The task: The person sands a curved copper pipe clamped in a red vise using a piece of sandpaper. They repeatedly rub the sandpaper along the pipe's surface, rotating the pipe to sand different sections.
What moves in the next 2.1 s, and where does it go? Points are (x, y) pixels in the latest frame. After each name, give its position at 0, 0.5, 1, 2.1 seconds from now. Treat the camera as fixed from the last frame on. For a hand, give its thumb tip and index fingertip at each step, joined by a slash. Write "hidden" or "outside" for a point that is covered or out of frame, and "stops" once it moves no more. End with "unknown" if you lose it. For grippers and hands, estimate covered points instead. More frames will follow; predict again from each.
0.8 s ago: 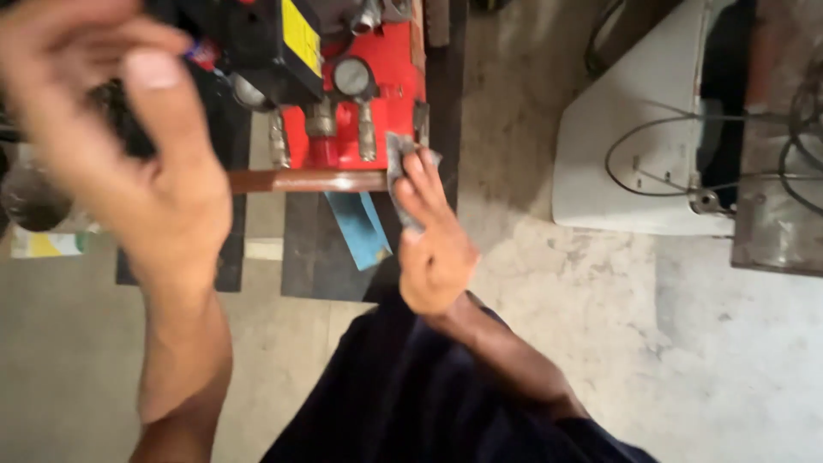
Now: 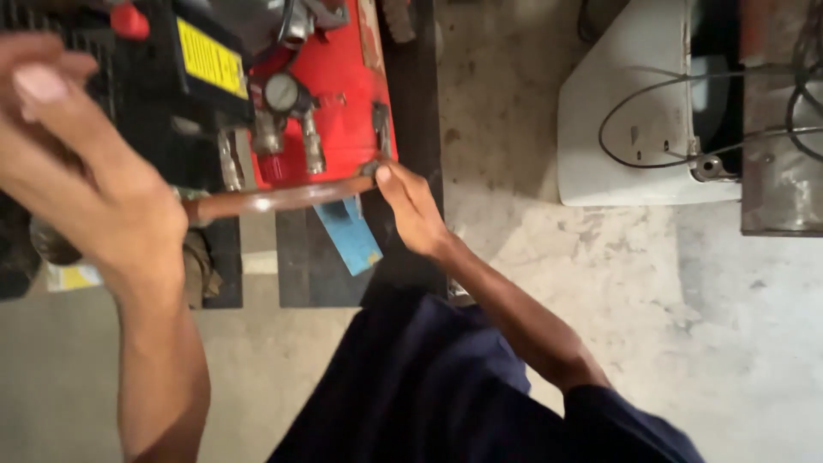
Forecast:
small grey sandpaper piece: (373, 168) (327, 201) (282, 196) (69, 259)
red air compressor with curved copper pipe handle: (293, 113) (225, 156) (148, 205) (41, 209)
right hand: (383, 169)/(370, 186) (368, 178)/(315, 186) (279, 263)/(307, 175) (85, 243)/(48, 247)

